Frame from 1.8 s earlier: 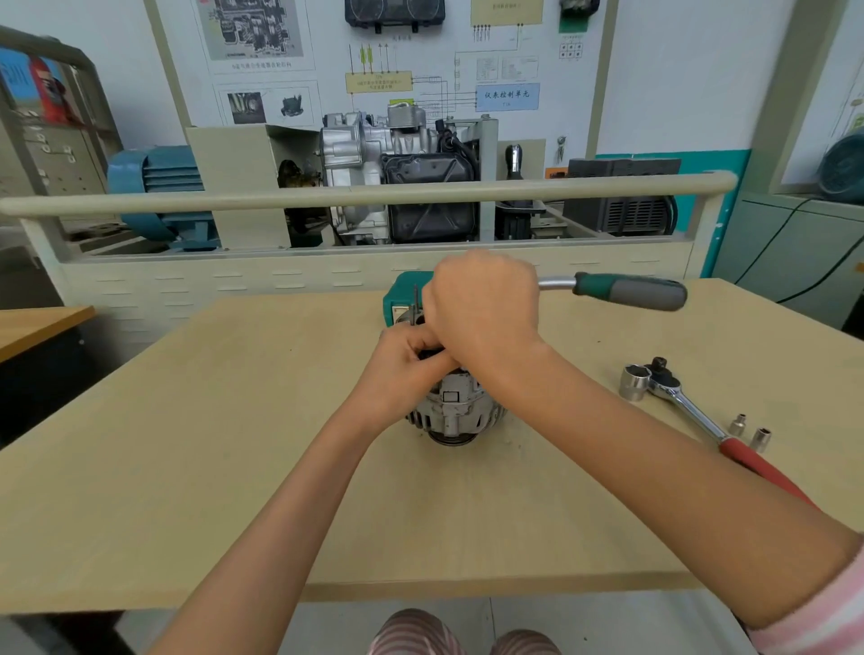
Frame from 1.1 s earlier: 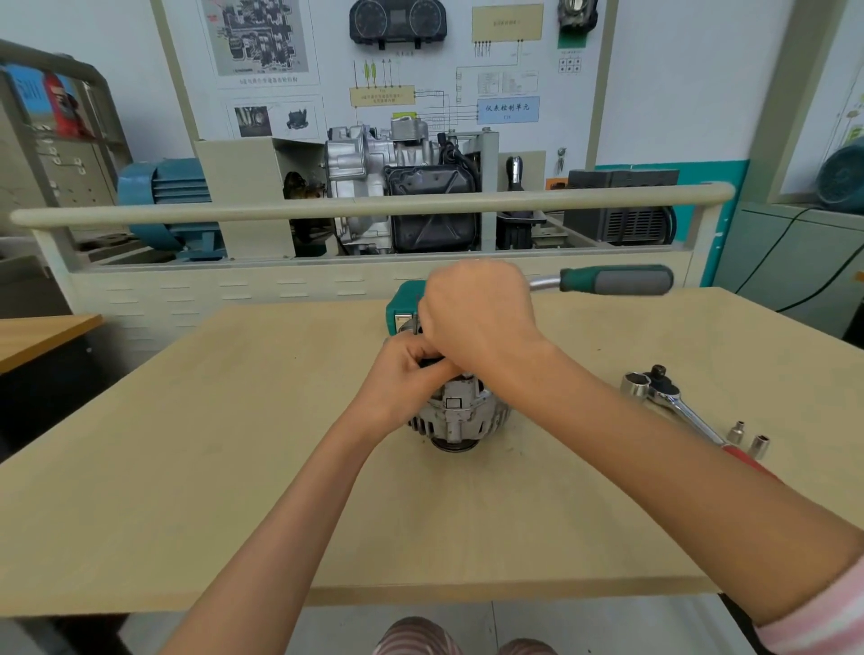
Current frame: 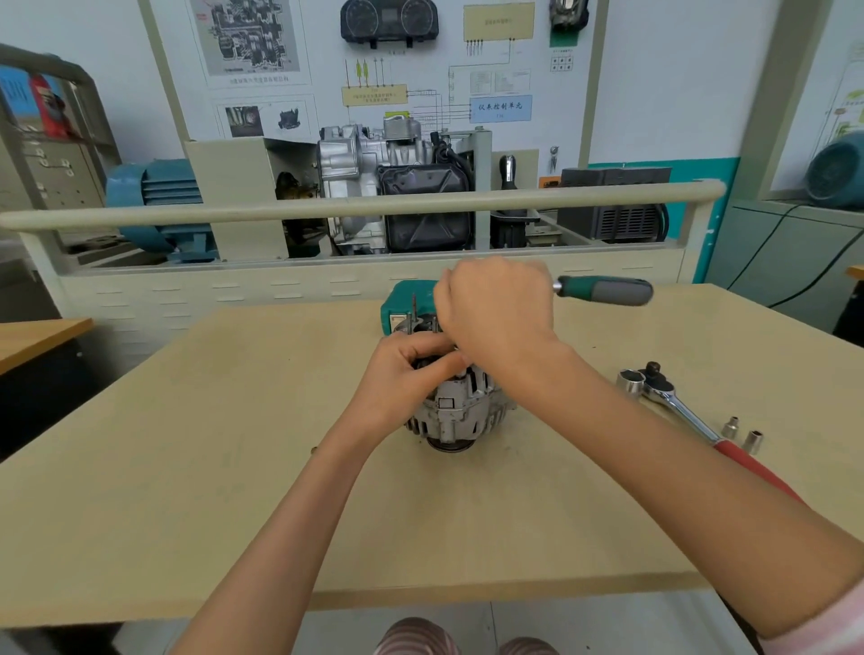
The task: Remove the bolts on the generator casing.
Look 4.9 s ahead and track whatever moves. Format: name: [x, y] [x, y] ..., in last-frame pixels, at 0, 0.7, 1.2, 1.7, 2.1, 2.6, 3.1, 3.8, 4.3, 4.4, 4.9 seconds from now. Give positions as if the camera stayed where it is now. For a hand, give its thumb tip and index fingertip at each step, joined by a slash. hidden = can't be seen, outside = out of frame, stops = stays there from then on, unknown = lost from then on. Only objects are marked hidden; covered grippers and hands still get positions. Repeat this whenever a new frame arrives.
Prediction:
ratchet wrench with green and grey handle: [575, 288] [555, 267] [578, 284] [464, 247] [486, 249] [543, 266] [574, 278] [560, 267] [583, 282] [563, 262] [557, 259]
left hand: [466, 354]/[486, 342] [457, 358]/[475, 375] [456, 361]/[472, 379] [464, 348]/[473, 363] [465, 339]/[465, 361] [463, 349]/[473, 371] [445, 363]/[446, 380] [447, 364]/[443, 382] [446, 366]/[452, 373] [456, 361]/[458, 372] [453, 362]/[447, 380]
right hand: [450, 263]/[469, 299] [435, 266]/[442, 279] [454, 278]/[458, 280] [419, 270]/[443, 305] [424, 259]/[450, 303] [432, 266]/[442, 303] [438, 285]/[453, 295] [432, 280]/[444, 301] [439, 291]/[460, 293] [427, 286]/[443, 300] [439, 280]/[448, 301]

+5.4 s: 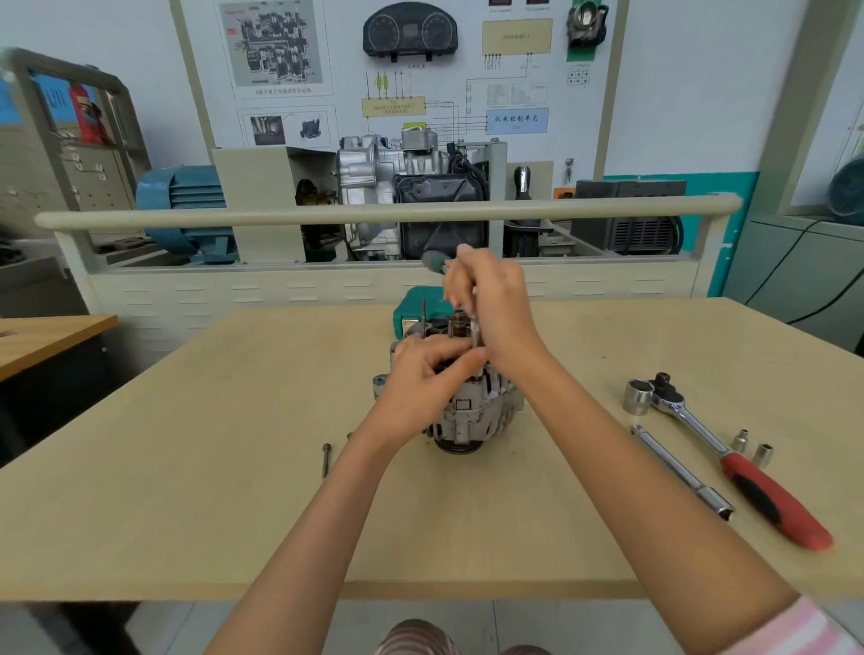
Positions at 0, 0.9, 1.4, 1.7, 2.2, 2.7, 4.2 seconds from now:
ratchet wrench with green and grey handle: [439, 262] [582, 284] [438, 253] [527, 261] [589, 287] hidden [527, 260]
left hand: [481, 348]/[465, 383] [454, 368]/[457, 386] [471, 348]/[482, 371] [472, 355]/[469, 383] [453, 367]/[462, 373] [478, 352]/[477, 383] [467, 360]/[460, 387]
right hand: [456, 245]/[467, 300] [453, 289]/[459, 306] [450, 254]/[450, 308] [455, 267]/[461, 310] [445, 292]/[461, 298] [458, 249]/[453, 307] [446, 277]/[451, 307]

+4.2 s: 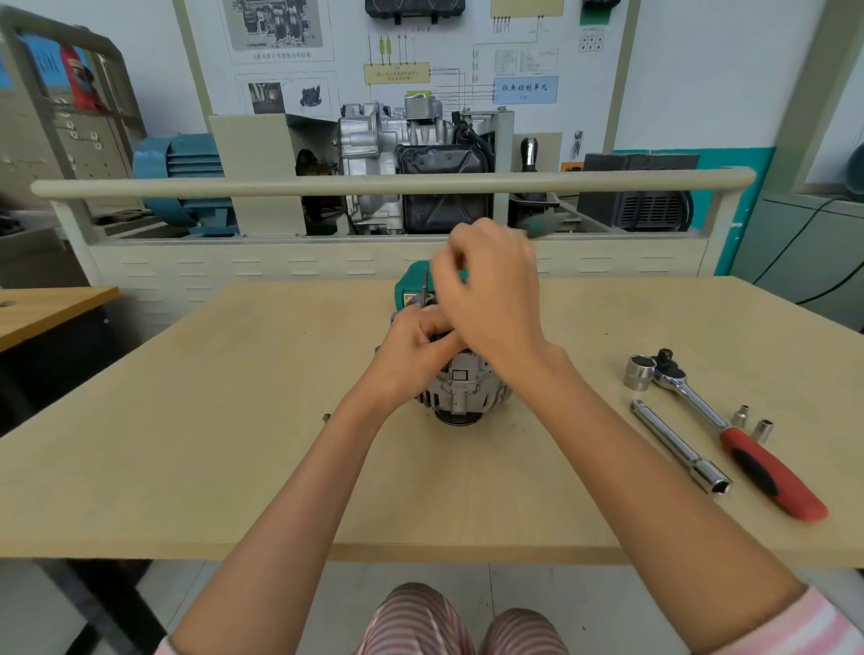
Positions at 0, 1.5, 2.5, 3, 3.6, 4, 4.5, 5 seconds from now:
ratchet wrench with green and grey handle: [532, 227] [534, 228] [590, 236] [565, 229] [536, 221] [441, 239] [486, 233] [533, 227]
left hand: [468, 330]/[460, 357] [475, 330]/[474, 352] [470, 328]/[484, 322] [482, 326]/[479, 354] [468, 333]/[463, 355] [490, 313]/[480, 343] [494, 318]/[496, 343] [478, 328]/[467, 349]
right hand: [448, 243]/[453, 275] [448, 231]/[460, 276] [448, 257]/[455, 275] [448, 231]/[457, 280] [453, 241]/[453, 278] [476, 205]/[478, 262] [466, 212]/[474, 260] [445, 223]/[456, 274]

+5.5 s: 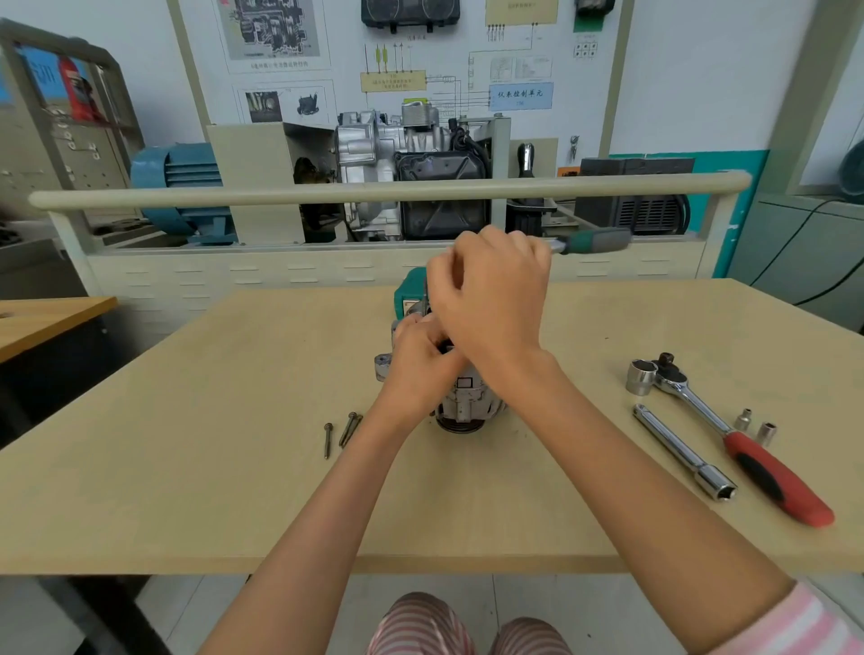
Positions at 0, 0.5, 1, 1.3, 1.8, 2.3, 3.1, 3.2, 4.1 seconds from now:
ratchet wrench with green and grey handle: [576, 242] [575, 239] [488, 223] [518, 228] [567, 236] [580, 235] [490, 219] [463, 226] [567, 236]
left hand: [471, 341]/[461, 360] [463, 345]/[455, 364] [485, 332]/[479, 364] [483, 336]/[480, 365] [458, 350]/[451, 364] [462, 347]/[458, 366] [489, 332]/[493, 358] [488, 326]/[491, 354] [467, 347]/[454, 365]
right hand: [450, 250]/[451, 284] [448, 253]/[451, 281] [457, 227]/[459, 285] [452, 232]/[466, 282] [446, 250]/[448, 281] [449, 254]/[452, 281] [459, 217]/[468, 277] [473, 212]/[466, 270] [444, 247]/[446, 282]

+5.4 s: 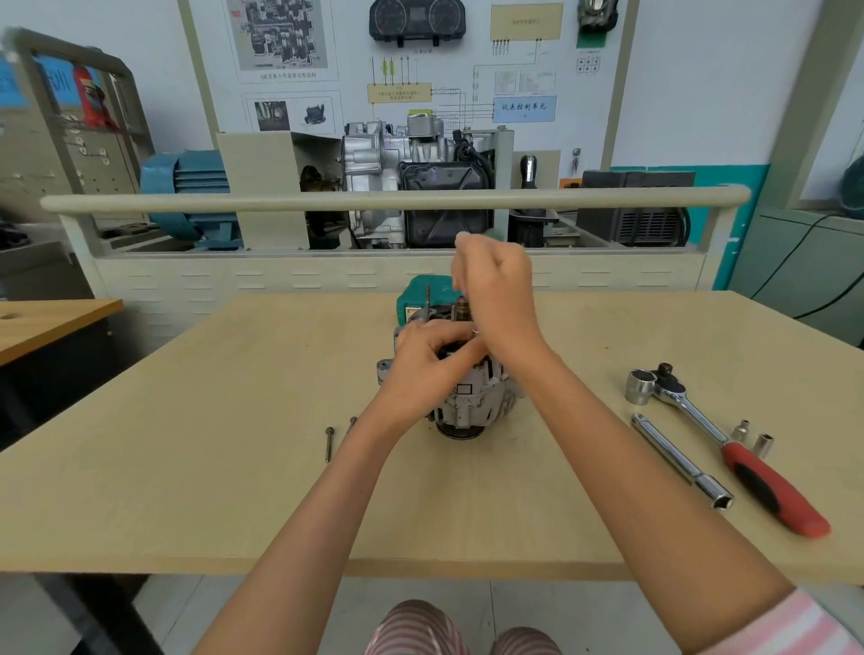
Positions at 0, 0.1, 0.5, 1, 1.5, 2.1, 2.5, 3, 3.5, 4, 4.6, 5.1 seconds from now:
ratchet wrench with green and grey handle: [462, 244] [455, 243] [537, 243] [580, 248] [573, 248] [576, 249] [458, 238] [452, 239] [464, 239] [499, 231] [466, 233] [463, 238]
left hand: [490, 337]/[492, 365] [493, 331]/[483, 360] [479, 342]/[484, 366] [466, 348]/[464, 366] [465, 352]/[459, 370] [467, 352]/[460, 367] [487, 335]/[490, 361] [488, 329]/[473, 367] [491, 327]/[505, 356] [495, 336]/[502, 359] [494, 332]/[494, 363] [497, 333]/[494, 355]
right hand: [460, 235]/[469, 284] [471, 232]/[477, 282] [459, 245]/[466, 290] [453, 264]/[454, 285] [454, 260]/[456, 284] [455, 259]/[455, 285] [464, 233]/[474, 278] [464, 231]/[476, 279] [468, 223]/[482, 276] [465, 238]/[483, 284] [470, 227]/[478, 279] [470, 225]/[478, 277]

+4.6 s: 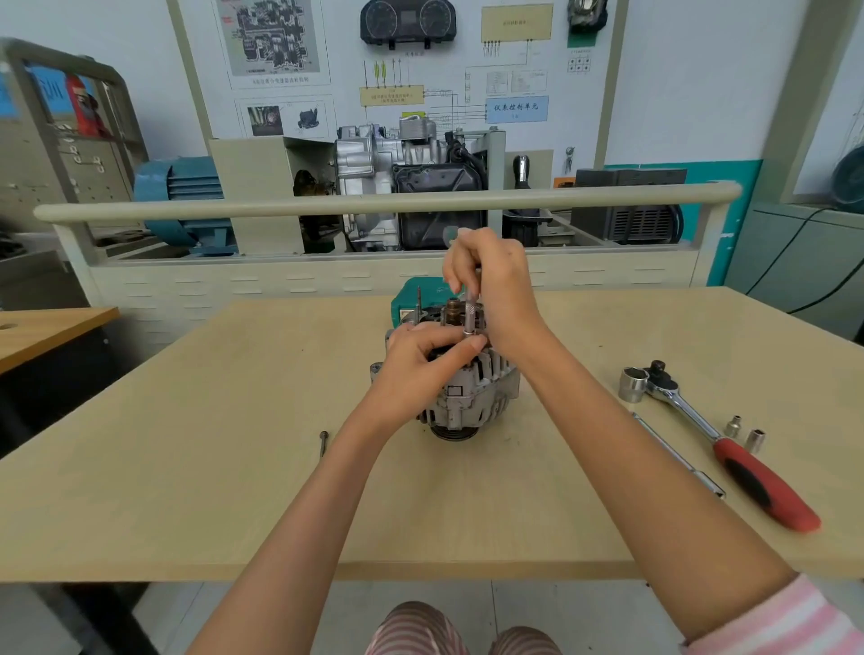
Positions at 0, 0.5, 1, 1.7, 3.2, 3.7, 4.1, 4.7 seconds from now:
ratchet wrench with green and grey handle: [451, 236] [448, 240] [481, 240] [526, 239] [401, 258] [556, 247] [466, 231] hidden
left hand: [483, 334]/[483, 364] [485, 334]/[484, 356] [483, 334]/[498, 350] [457, 348]/[460, 369] [474, 334]/[467, 362] [457, 349]/[451, 372] [460, 344]/[461, 372] [459, 343]/[461, 369]
right hand: [456, 230]/[464, 282] [455, 228]/[464, 279] [455, 233]/[464, 286] [442, 267]/[443, 294] [425, 228]/[436, 289] [439, 252]/[442, 292] [441, 238]/[439, 295] [429, 239]/[432, 289]

